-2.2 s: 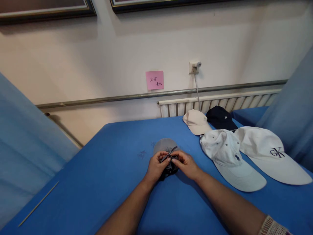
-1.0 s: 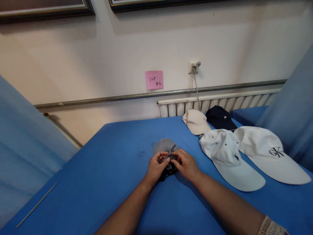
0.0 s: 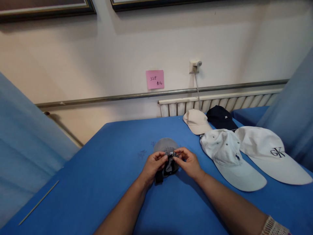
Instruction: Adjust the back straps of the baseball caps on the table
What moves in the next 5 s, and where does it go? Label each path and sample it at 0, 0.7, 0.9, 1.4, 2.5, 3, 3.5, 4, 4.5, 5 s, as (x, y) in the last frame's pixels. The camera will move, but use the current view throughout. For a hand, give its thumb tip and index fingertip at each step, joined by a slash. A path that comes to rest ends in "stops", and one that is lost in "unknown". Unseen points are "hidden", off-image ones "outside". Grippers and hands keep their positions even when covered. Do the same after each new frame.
left hand: (168, 156)/(168, 157) (168, 156)/(166, 162) (168, 157)/(167, 162) (168, 159)/(167, 163) (170, 158)/(170, 162) (171, 158)/(170, 163) (171, 159)/(170, 164) (171, 160)/(169, 165) (171, 160)/(170, 164) (171, 160)/(168, 159)
right hand: (174, 157)/(175, 153) (174, 158)/(175, 154) (174, 158)/(175, 154) (174, 161)/(174, 156) (174, 160)/(172, 154) (174, 160)/(172, 154) (173, 161)/(172, 156) (172, 164)/(171, 158) stops

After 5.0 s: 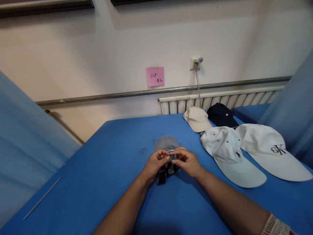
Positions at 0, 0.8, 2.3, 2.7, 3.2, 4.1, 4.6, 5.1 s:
left hand: (171, 157)/(169, 156) (173, 159)/(168, 156) (172, 158)/(169, 157) (173, 159)/(169, 157) (175, 164)/(175, 155) (171, 164)/(175, 160) (174, 163)/(174, 158) (171, 158)/(167, 155)
right hand: (172, 161)/(171, 155) (172, 164)/(172, 158) (172, 163)/(173, 157) (171, 164)/(172, 158) (173, 163)/(175, 159) (178, 153)/(177, 157) (178, 153)/(175, 156) (173, 161)/(173, 152)

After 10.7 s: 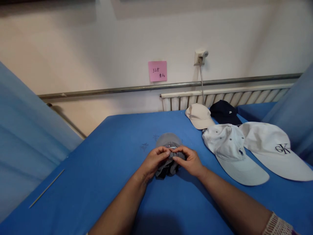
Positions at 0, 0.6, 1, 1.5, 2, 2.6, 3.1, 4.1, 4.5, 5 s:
left hand: (170, 153)/(170, 154) (173, 154)/(169, 157) (174, 158)/(172, 152) (174, 157)/(171, 153) (174, 158)/(175, 154) (174, 158)/(175, 153) (173, 157)/(175, 152) (174, 157)/(176, 152) (172, 155)/(173, 149) (171, 154)/(172, 149)
right hand: (174, 158)/(173, 153) (173, 159)/(172, 154) (175, 156)/(175, 151) (176, 154)/(177, 154) (177, 153)/(179, 156) (176, 153)/(178, 155) (178, 151)/(180, 153) (178, 151)/(179, 154) (176, 157)/(176, 147) (178, 152)/(177, 152)

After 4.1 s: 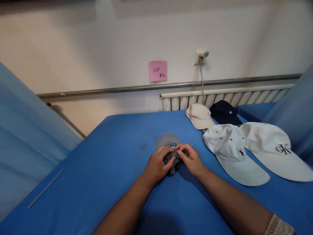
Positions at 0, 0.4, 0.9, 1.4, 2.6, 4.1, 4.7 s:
gray baseball cap with white lettering: (171, 155) (171, 155) (171, 155) (171, 155) (170, 156) (173, 165) (173, 164)
left hand: (174, 158)/(177, 153) (172, 155)/(174, 149) (172, 155)/(173, 149) (171, 153)/(173, 149) (173, 155)/(173, 153) (174, 161)/(174, 160) (172, 177)/(176, 169)
right hand: (179, 152)/(180, 154) (177, 157)/(176, 147) (178, 152)/(177, 152) (180, 153)/(179, 153) (175, 158)/(174, 152) (184, 146)/(183, 153) (178, 151)/(179, 155)

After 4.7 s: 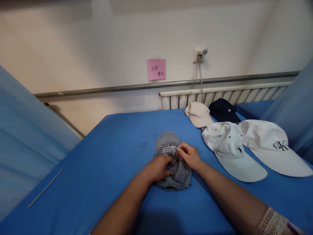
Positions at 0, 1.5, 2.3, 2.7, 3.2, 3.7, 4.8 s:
gray baseball cap with white lettering: (172, 162) (174, 160) (173, 158) (173, 159) (172, 158) (167, 157) (168, 158)
left hand: (172, 174)/(175, 167) (169, 157)/(170, 148) (171, 155)/(173, 145) (168, 152)/(169, 146) (165, 149)/(166, 146) (162, 145)/(161, 142) (168, 147)/(165, 145)
right hand: (177, 149)/(178, 153) (185, 142)/(184, 143) (178, 149)/(177, 152) (177, 151)/(177, 153) (179, 153)/(178, 152) (169, 165)/(172, 160) (175, 158)/(172, 157)

